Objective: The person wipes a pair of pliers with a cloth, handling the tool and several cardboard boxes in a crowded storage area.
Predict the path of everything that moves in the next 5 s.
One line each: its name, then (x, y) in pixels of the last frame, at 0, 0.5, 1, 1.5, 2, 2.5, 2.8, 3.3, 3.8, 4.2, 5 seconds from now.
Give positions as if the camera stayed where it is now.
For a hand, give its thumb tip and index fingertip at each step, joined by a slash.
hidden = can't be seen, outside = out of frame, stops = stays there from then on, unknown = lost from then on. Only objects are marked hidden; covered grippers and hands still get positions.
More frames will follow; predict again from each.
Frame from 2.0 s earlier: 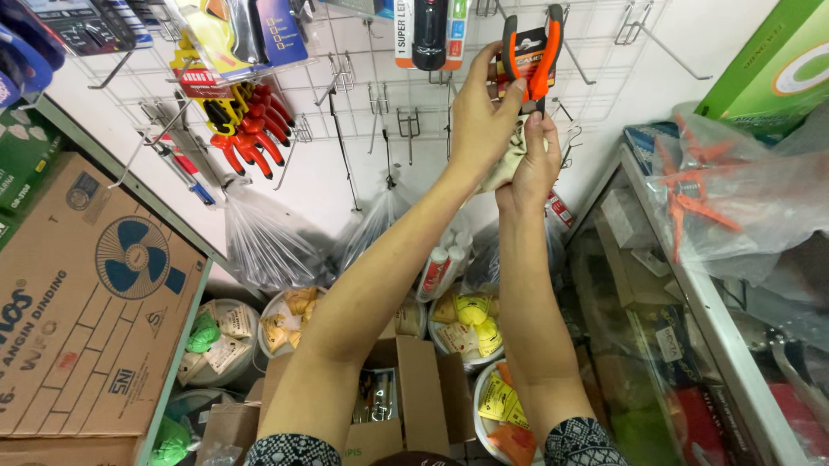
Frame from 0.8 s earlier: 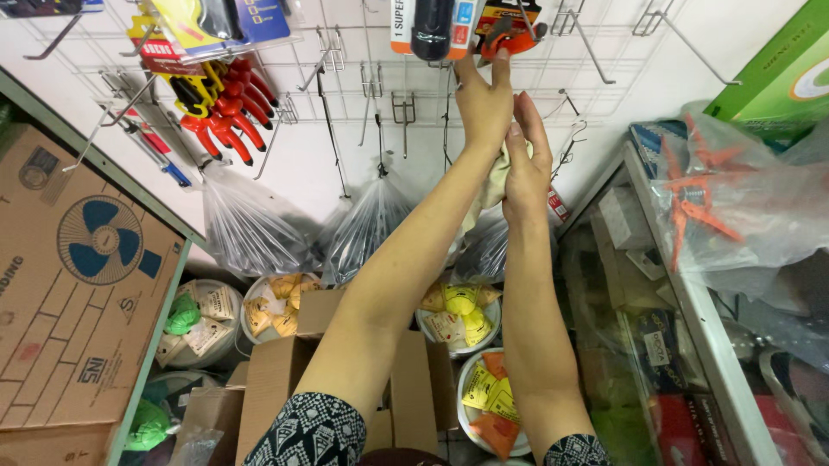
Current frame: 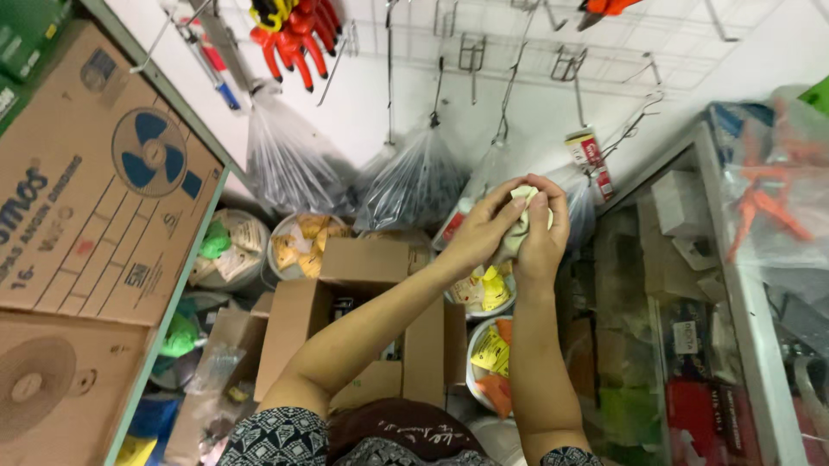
pale green cloth: (523, 217) (412, 339) (391, 421) (403, 445) (365, 441) (366, 427) (374, 436) (368, 431) (385, 378) (356, 361) (372, 354)
orange-handled long-nose pliers on a card: hidden (318, 354) (318, 354) (318, 354) (319, 332) (348, 346) (346, 340) (325, 340) (247, 352) (242, 432) outside
left hand: (520, 203)/(527, 185) (338, 315)/(340, 303) (348, 385)/(346, 383) outside (364, 434)/(366, 434) (375, 417)/(376, 418) (372, 393)/(371, 396) (370, 377)/(370, 383) (326, 352)/(356, 344) (373, 400)/(379, 386) (373, 402)/(377, 369)
right hand: (541, 195)/(532, 183) (419, 305)/(415, 306) (374, 392)/(373, 386) (376, 427)/(378, 407) (351, 412)/(359, 383) (344, 413)/(344, 386) (363, 399)/(367, 401) (363, 413)/(360, 404) (402, 354)/(410, 352) (344, 363)/(338, 339) (377, 348)/(374, 332)

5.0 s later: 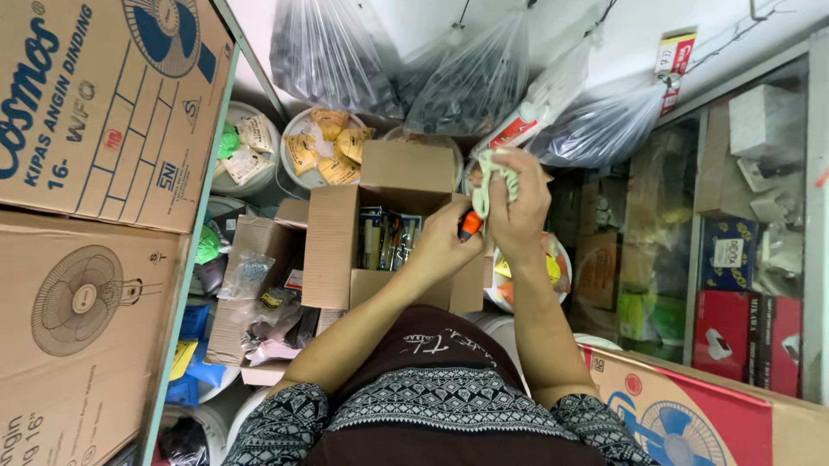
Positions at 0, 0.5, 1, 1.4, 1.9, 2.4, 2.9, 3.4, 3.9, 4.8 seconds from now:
pale green cloth: (492, 181) (544, 162) (533, 170) (519, 176) (536, 175) (510, 171) (501, 177) (520, 187) (510, 188) (550, 187)
orange-handled long-nose pliers on a card: (471, 223) (485, 217) (492, 185) (486, 160) (502, 170) (473, 156) (479, 145) (481, 174) (498, 173) (471, 161)
left hand: (479, 233)/(481, 204) (486, 233)/(505, 225) (492, 201)/(499, 171) (486, 175)/(484, 152) (503, 182)/(491, 146) (485, 162)/(472, 137) (468, 152)/(472, 141) (497, 195)/(490, 139) (499, 206)/(496, 140) (479, 178)/(486, 141)
right hand: (498, 175)/(497, 159) (548, 145)/(553, 132) (531, 162)/(545, 140) (511, 184)/(531, 155) (530, 167)/(526, 150) (502, 172)/(517, 138) (479, 190)/(498, 157) (513, 182)/(526, 169) (496, 190)/(511, 155) (546, 182)/(566, 160)

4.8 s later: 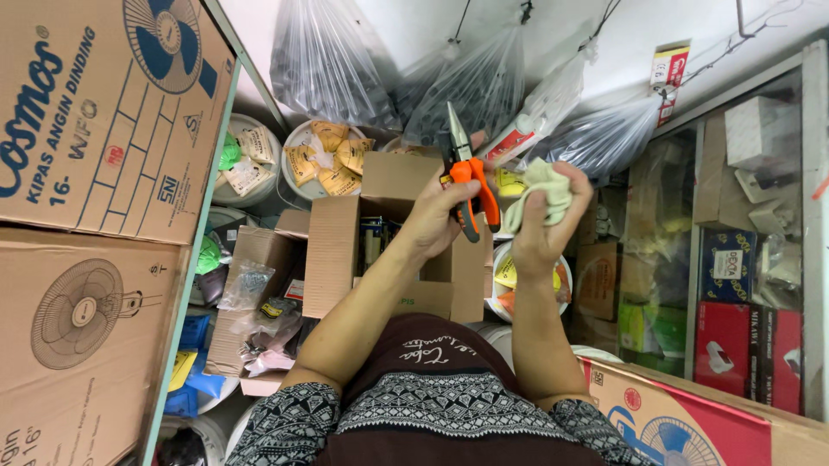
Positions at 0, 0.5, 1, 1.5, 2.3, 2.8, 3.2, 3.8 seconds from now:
pale green cloth: (543, 194) (528, 202) (548, 204) (481, 190) (485, 200) (481, 243) (471, 208) (456, 188)
orange-handled long-nose pliers on a card: (466, 171) (450, 164) (445, 168) (439, 167) (449, 167) (470, 179) (449, 195) (448, 181)
left hand: (474, 187)/(481, 151) (463, 163)/(454, 137) (424, 141)/(457, 143) (413, 138)/(445, 142) (424, 138)/(460, 141) (451, 149)/(471, 149) (438, 155)/(466, 155) (438, 157)/(470, 161)
right hand: (539, 190)/(558, 169) (519, 201)/(550, 177) (571, 201)/(582, 183) (467, 208)/(477, 179) (483, 217)/(484, 187) (516, 207)/(498, 186) (457, 219)/(466, 193) (448, 216)/(456, 184)

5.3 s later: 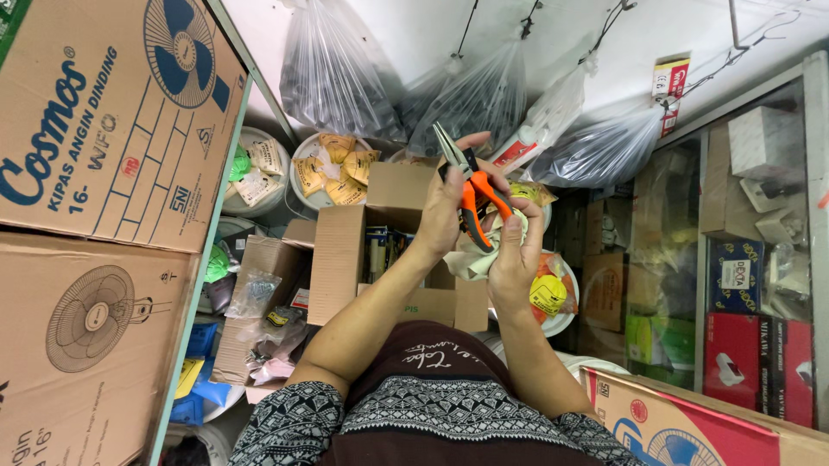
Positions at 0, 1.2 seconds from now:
pale green cloth: (482, 256) (530, 246)
orange-handled long-nose pliers on a card: (474, 183) (539, 184)
left hand: (456, 168)/(484, 138) (529, 169)/(543, 135)
right hand: (516, 218)/(509, 203) (592, 226)/(570, 192)

